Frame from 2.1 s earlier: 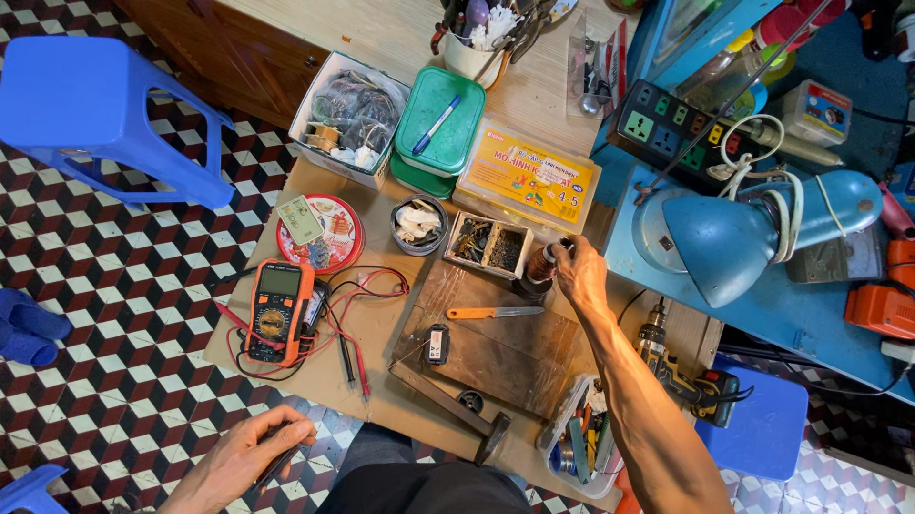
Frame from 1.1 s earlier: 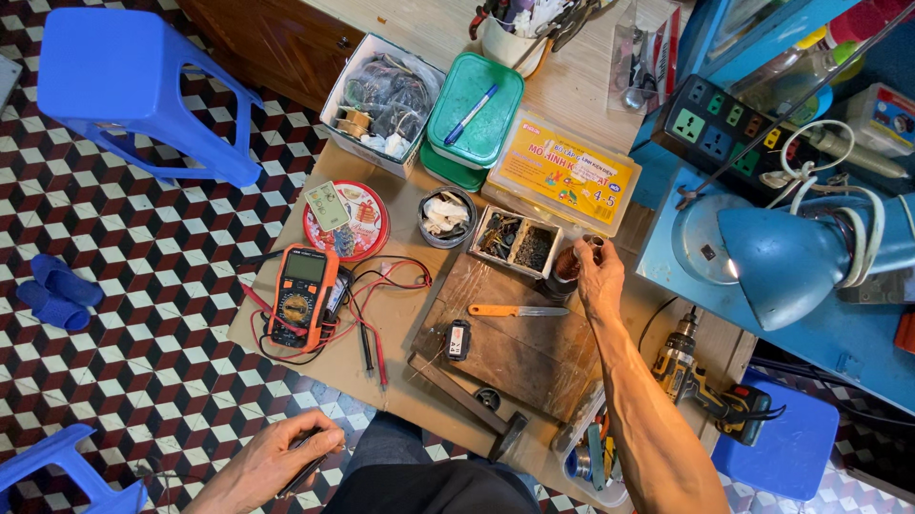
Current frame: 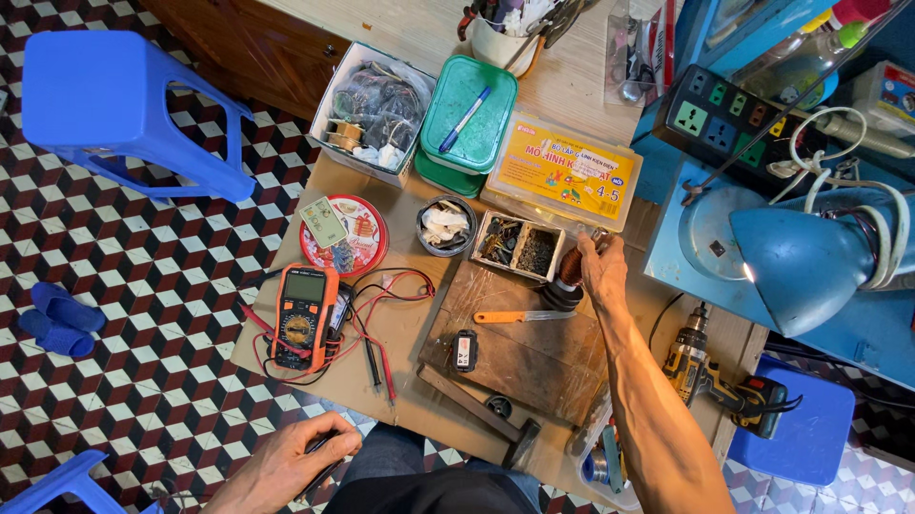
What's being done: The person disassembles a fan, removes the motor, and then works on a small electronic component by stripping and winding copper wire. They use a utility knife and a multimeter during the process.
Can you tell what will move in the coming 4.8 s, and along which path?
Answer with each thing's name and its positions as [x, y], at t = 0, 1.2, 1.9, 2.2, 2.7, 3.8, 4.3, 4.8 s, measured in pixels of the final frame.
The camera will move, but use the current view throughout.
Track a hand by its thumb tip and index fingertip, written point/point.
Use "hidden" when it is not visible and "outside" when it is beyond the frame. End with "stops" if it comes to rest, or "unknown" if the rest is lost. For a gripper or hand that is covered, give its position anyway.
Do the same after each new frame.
black bobbin with copper winding: [323, 460] [369, 499] outside outside [536, 422] [569, 324] [552, 310] [552, 328]
copper wire spool with metal top: [572, 267] [588, 282] stops
left hand: [353, 434]/[344, 452] outside outside outside [552, 392]/[580, 399] [564, 315]/[566, 289] [558, 307]/[550, 279] [557, 328]/[557, 304]
right hand: [581, 233]/[596, 237] [547, 397]/[549, 381] outside outside/[575, 506] [603, 414]/[610, 404] [631, 382]/[627, 377] [616, 410]/[613, 403] [644, 408]/[638, 401]

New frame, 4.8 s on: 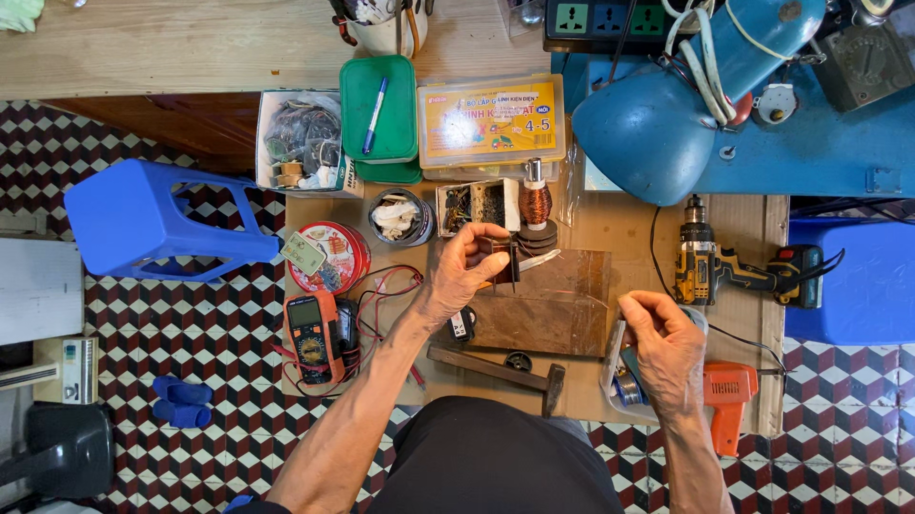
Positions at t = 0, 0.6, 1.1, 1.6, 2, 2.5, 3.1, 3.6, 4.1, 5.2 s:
black bobbin with copper winding: [503, 260] [505, 260] [493, 273] [476, 276] [464, 275] [458, 275] [456, 267] [488, 288] [511, 300] [537, 296]
left hand: [504, 258]/[503, 236] [510, 270]/[504, 234] [495, 281]/[493, 261] [472, 287]/[474, 265] [456, 286]/[465, 267] [452, 286]/[458, 267] [463, 279]/[457, 250] [487, 304]/[492, 286] [511, 326]/[523, 309] [542, 312]/[527, 279]
right hand: [626, 305]/[623, 300] [644, 303]/[640, 301] [672, 316]/[667, 314] [730, 323]/[728, 324] [759, 326]/[761, 324] [760, 344]/[758, 349] [738, 352]/[738, 357] [706, 337]/[724, 319] [533, 323]/[534, 296] [574, 336]/[591, 313]

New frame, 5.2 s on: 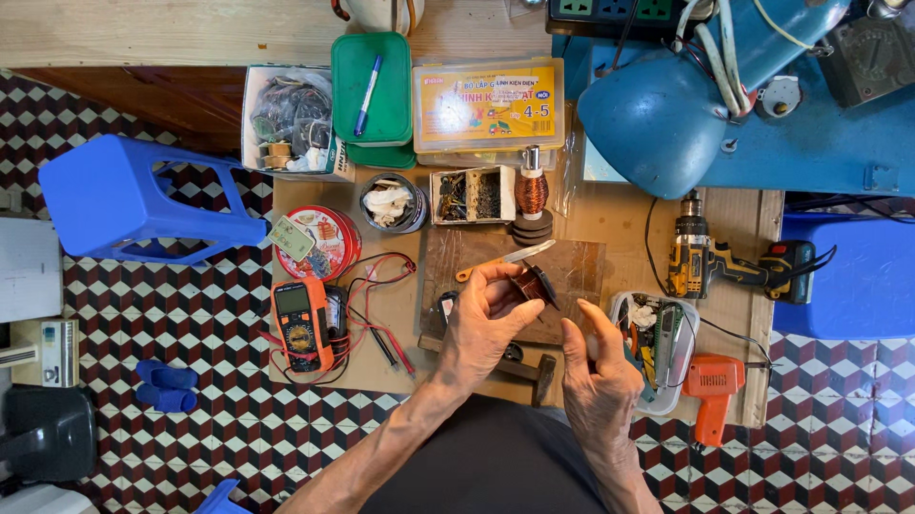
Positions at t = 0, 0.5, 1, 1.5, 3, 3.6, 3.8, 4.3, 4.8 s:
black bobbin with copper winding: [532, 287] [522, 278] [522, 278] [522, 278] [534, 282] [545, 302] [549, 306] stops
left hand: [537, 303]/[522, 270] [529, 302]/[513, 270] [528, 302]/[512, 269] [526, 299]/[510, 266] [528, 301]/[521, 270] [532, 310]/[540, 275] [534, 317]/[544, 280] [536, 324]/[548, 287] [530, 316]/[546, 288]
right hand: [568, 328]/[585, 305] [563, 339]/[569, 327] [561, 336]/[566, 325] [557, 340]/[564, 329] [558, 334]/[560, 326] [580, 238]/[584, 230] [590, 232]/[595, 224] [595, 244]/[602, 235] [585, 257]/[592, 250]

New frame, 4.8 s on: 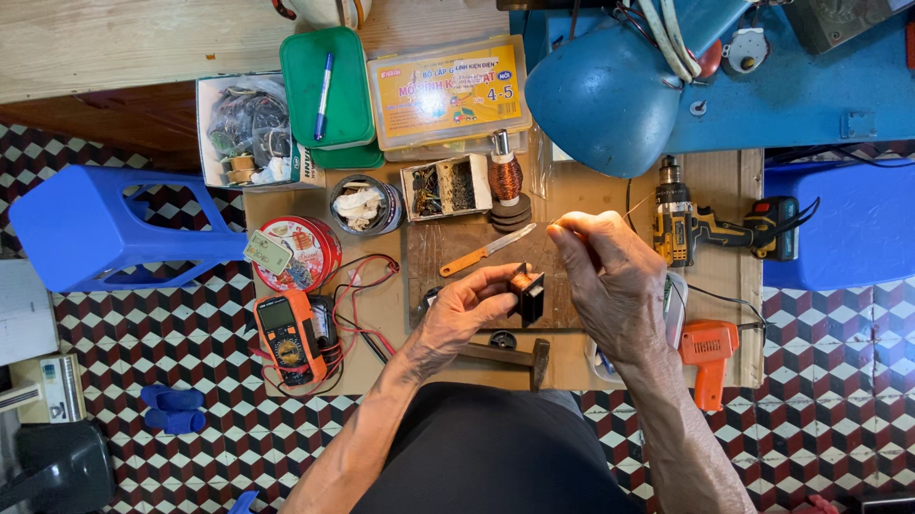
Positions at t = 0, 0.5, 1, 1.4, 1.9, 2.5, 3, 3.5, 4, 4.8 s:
black bobbin with copper winding: [526, 293] [505, 299] [509, 299] [513, 300] [517, 297] [523, 309] [513, 308] [510, 308] [503, 244] [501, 259]
left hand: [509, 300]/[525, 270] [485, 291]/[523, 286] [495, 292]/[526, 294] [492, 283]/[527, 288] [504, 285]/[526, 288] [526, 311]/[518, 278] [513, 297]/[514, 277] [507, 292]/[511, 282] [505, 248]/[503, 208] [501, 259]/[505, 214]
right hand: [555, 234]/[561, 226] [549, 213]/[544, 216] [539, 212]/[529, 222] [540, 218]/[533, 227] [549, 216]/[542, 222] [544, 222]/[538, 229] [541, 219]/[536, 227] [541, 214]/[542, 215] [551, 201]/[563, 201] [539, 192]/[545, 183]

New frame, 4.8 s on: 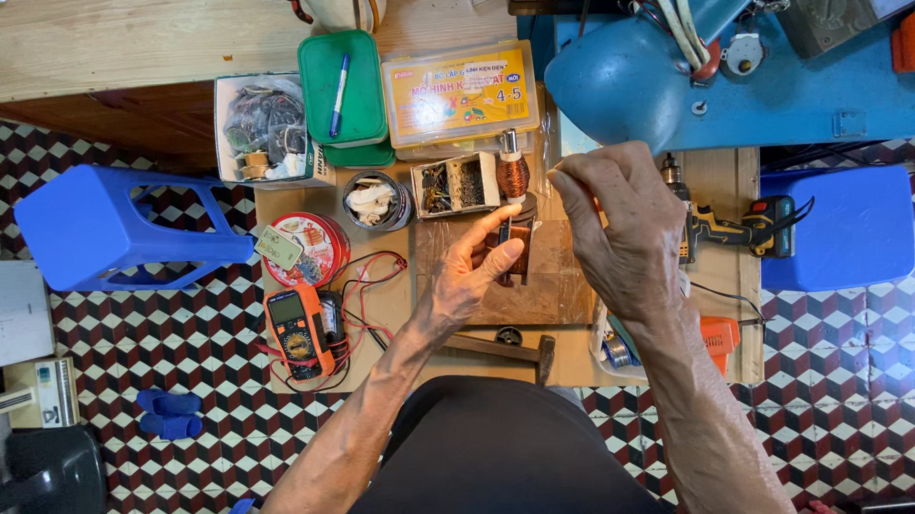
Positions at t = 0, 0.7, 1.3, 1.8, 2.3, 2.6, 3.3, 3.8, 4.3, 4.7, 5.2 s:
black bobbin with copper winding: [513, 248] [519, 300] [519, 302] [521, 302] [523, 301] [527, 298] [527, 295] [508, 240] [542, 213] stops
left hand: [514, 247]/[517, 207] [525, 307]/[524, 263] [522, 309]/[520, 263] [522, 311]/[522, 264] [524, 315]/[527, 263] [526, 316]/[530, 264] [525, 315]/[527, 263] [505, 240]/[501, 208] [540, 217]/[534, 169] [544, 208]/[538, 158] [546, 213]/[537, 167]
right hand: [555, 178]/[561, 169] [560, 222]/[567, 215] [562, 231]/[567, 222] [563, 229]/[568, 219] [561, 227]/[567, 220] [557, 232]/[563, 227] [550, 244]/[553, 242] [539, 272]/[538, 272] [562, 260]/[561, 259] [566, 253]/[567, 249] [568, 259]/[565, 256]

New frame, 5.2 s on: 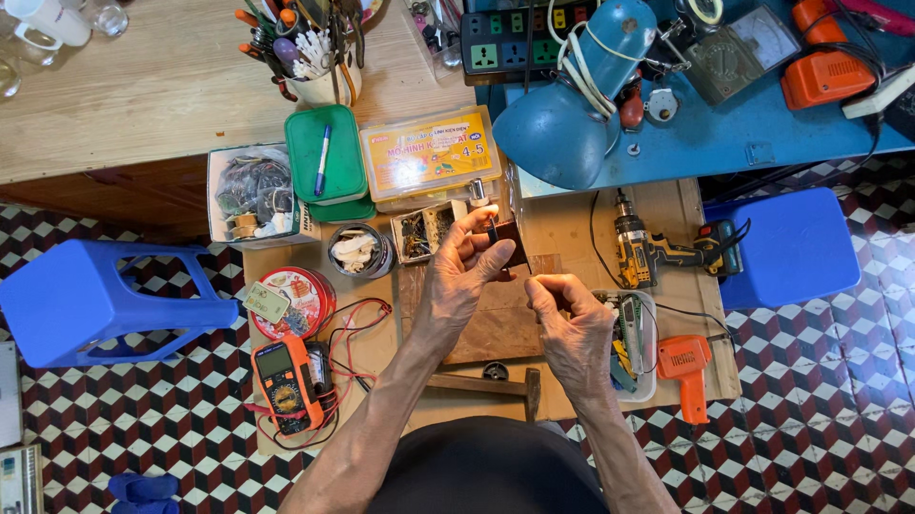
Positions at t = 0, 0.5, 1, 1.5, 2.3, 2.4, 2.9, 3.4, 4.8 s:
black bobbin with copper winding: [506, 246] [512, 254] [503, 252] [499, 255] [500, 293] [499, 295] [502, 296] [500, 300] [495, 256]
left hand: [506, 246]/[497, 210] [511, 256]/[503, 217] [505, 252]/[495, 217] [498, 251]/[493, 222] [503, 300]/[497, 258] [502, 301]/[497, 259] [504, 304]/[499, 260] [503, 313]/[501, 266] [493, 249]/[491, 229]
right hand: [532, 286]/[530, 285] [535, 287]/[529, 286] [529, 297]/[524, 297] [525, 299]/[521, 300] [529, 277]/[531, 267] [526, 274]/[528, 264] [524, 270]/[527, 260] [525, 271]/[526, 262] [519, 305]/[516, 302]

